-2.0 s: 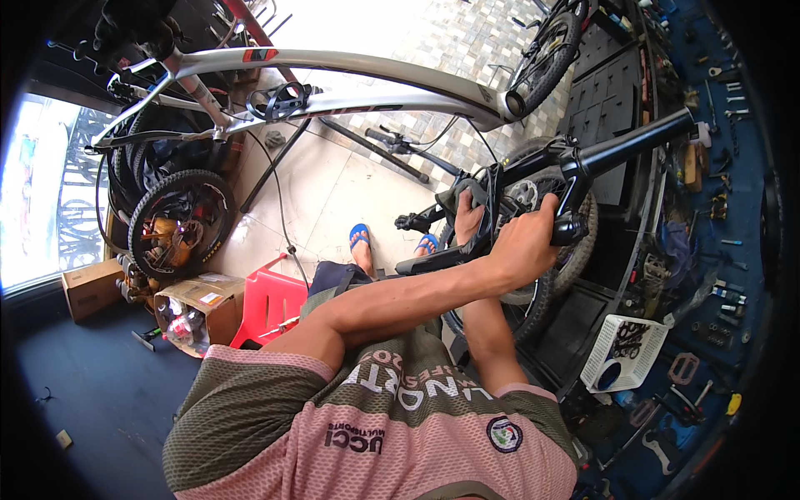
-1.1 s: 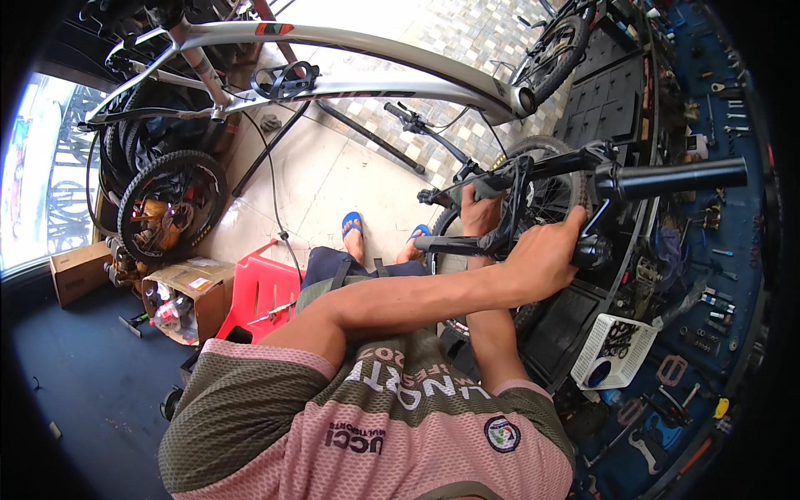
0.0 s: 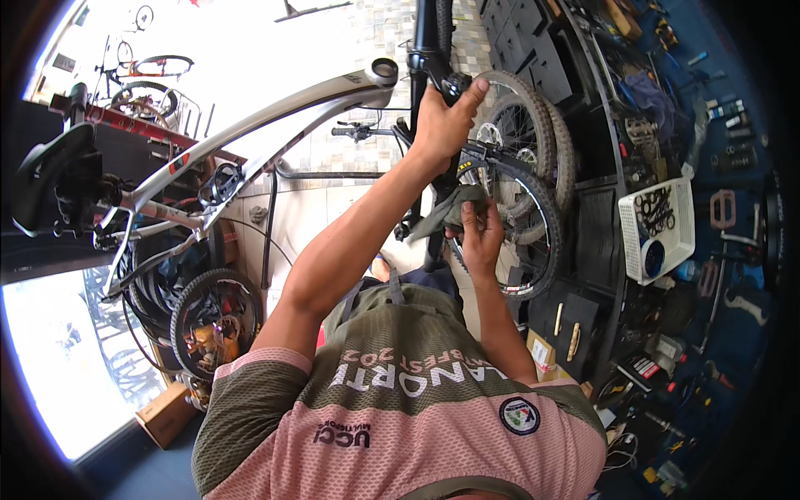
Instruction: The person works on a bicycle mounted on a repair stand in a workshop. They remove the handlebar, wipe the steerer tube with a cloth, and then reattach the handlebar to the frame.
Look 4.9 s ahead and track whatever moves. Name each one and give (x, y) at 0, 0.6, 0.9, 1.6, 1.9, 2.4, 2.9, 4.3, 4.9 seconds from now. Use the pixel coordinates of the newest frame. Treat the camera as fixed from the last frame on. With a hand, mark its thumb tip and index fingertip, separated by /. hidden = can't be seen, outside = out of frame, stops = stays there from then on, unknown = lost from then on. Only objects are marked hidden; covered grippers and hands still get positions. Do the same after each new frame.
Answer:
black suspension fork: (440, 156) (465, 149) (463, 160) (455, 169) (454, 164) (451, 148) (451, 156) (466, 128) (454, 135)
dark gray-green cloth: (450, 210) (475, 187) (464, 202) (449, 197) (447, 236) (489, 264) (453, 205) (541, 152) (480, 178)
left hand: (484, 81)/(470, 99) (491, 65)/(478, 85) (480, 72)/(469, 96) (474, 78)/(466, 101) (472, 58)/(460, 83) (461, 54)/(454, 78) (463, 77)/(457, 97) (424, 169)/(416, 170) (413, 183)/(406, 181)
right hand: (466, 206)/(467, 198) (458, 190)/(491, 176) (445, 203)/(479, 185) (427, 202)/(451, 180) (433, 234)/(458, 218) (485, 256)/(495, 244) (449, 215)/(466, 202) (530, 145)/(534, 145) (480, 182)/(489, 166)

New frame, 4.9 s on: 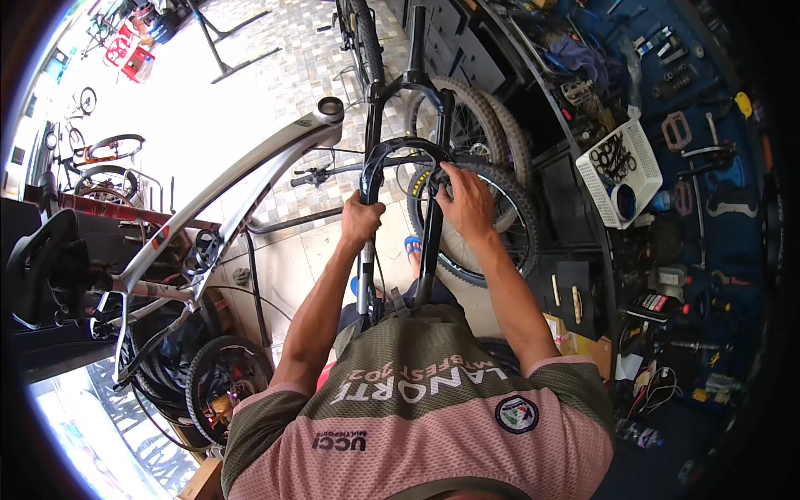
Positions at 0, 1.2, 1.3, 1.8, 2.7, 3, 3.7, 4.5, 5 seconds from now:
black suspension fork: (406, 150) (412, 158) (414, 154) (409, 154) (400, 155) (399, 153) (403, 153) (395, 157) (396, 165)
dark gray-green cloth: (440, 182) (450, 186) (452, 181) (461, 169) (439, 170) (460, 153) (452, 155) (408, 146) (384, 150)
right hand: (441, 185)/(445, 168) (449, 199)/(450, 180) (452, 193)/(453, 177) (459, 167)/(460, 159) (440, 169)/(438, 162) (463, 151)/(458, 147) (438, 159)/(451, 146) (405, 155)/(405, 142) (379, 159)/(381, 149)

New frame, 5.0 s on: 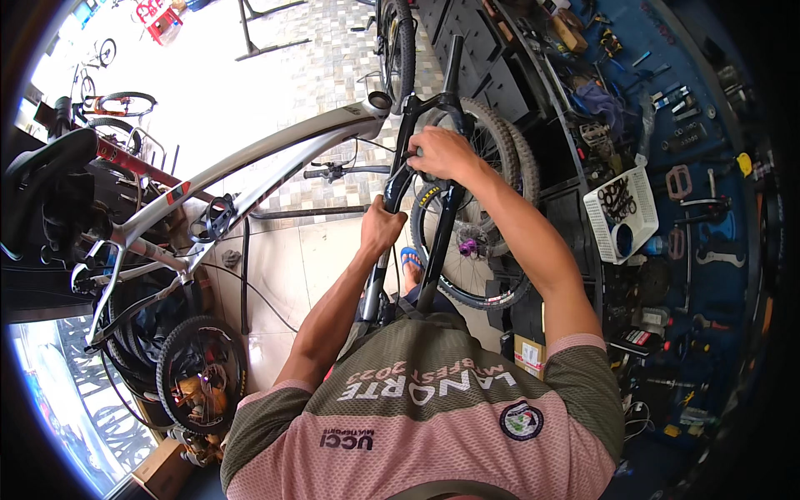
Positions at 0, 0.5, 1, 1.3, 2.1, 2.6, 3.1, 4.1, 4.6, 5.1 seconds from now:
black suspension fork: (422, 172) (425, 162) (431, 164) (425, 163) (425, 165) (419, 162) (431, 164) (438, 167) (444, 168) (429, 166)
dark gray-green cloth: (419, 155) (467, 127) (461, 109) (456, 123) (451, 132) (467, 136) (502, 127) (454, 122) (474, 89) (453, 92)
right hand: (413, 162)/(416, 154) (463, 132)/(464, 118) (452, 107)/(469, 109) (458, 128)/(467, 114) (442, 111)/(457, 103) (470, 126)/(477, 128) (532, 106)/(513, 115) (455, 119)/(450, 120) (457, 102)/(496, 80) (453, 109)/(477, 84)

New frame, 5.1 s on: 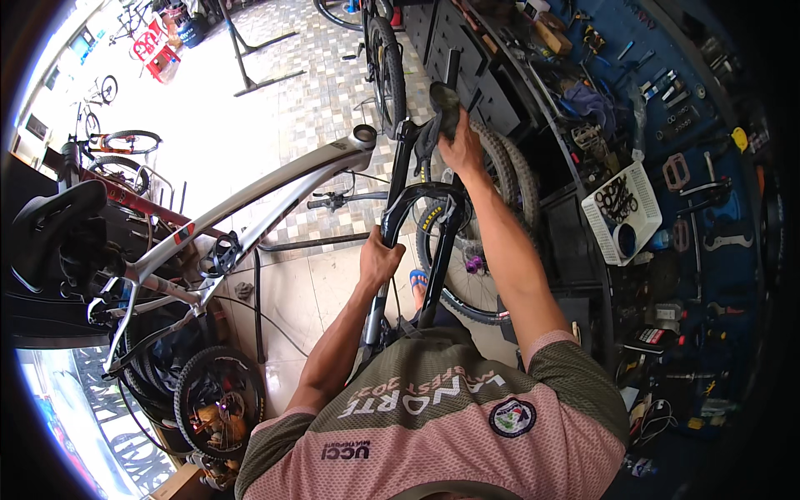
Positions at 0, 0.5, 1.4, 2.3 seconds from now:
black suspension fork: (422, 190) (406, 190) (424, 189) (421, 187)
dark gray-green cloth: (439, 115) (480, 100) (460, 124) (493, 149)
right hand: (440, 132)/(462, 103) (498, 105)/(489, 104) (445, 124)/(457, 121) (477, 154)/(496, 140)

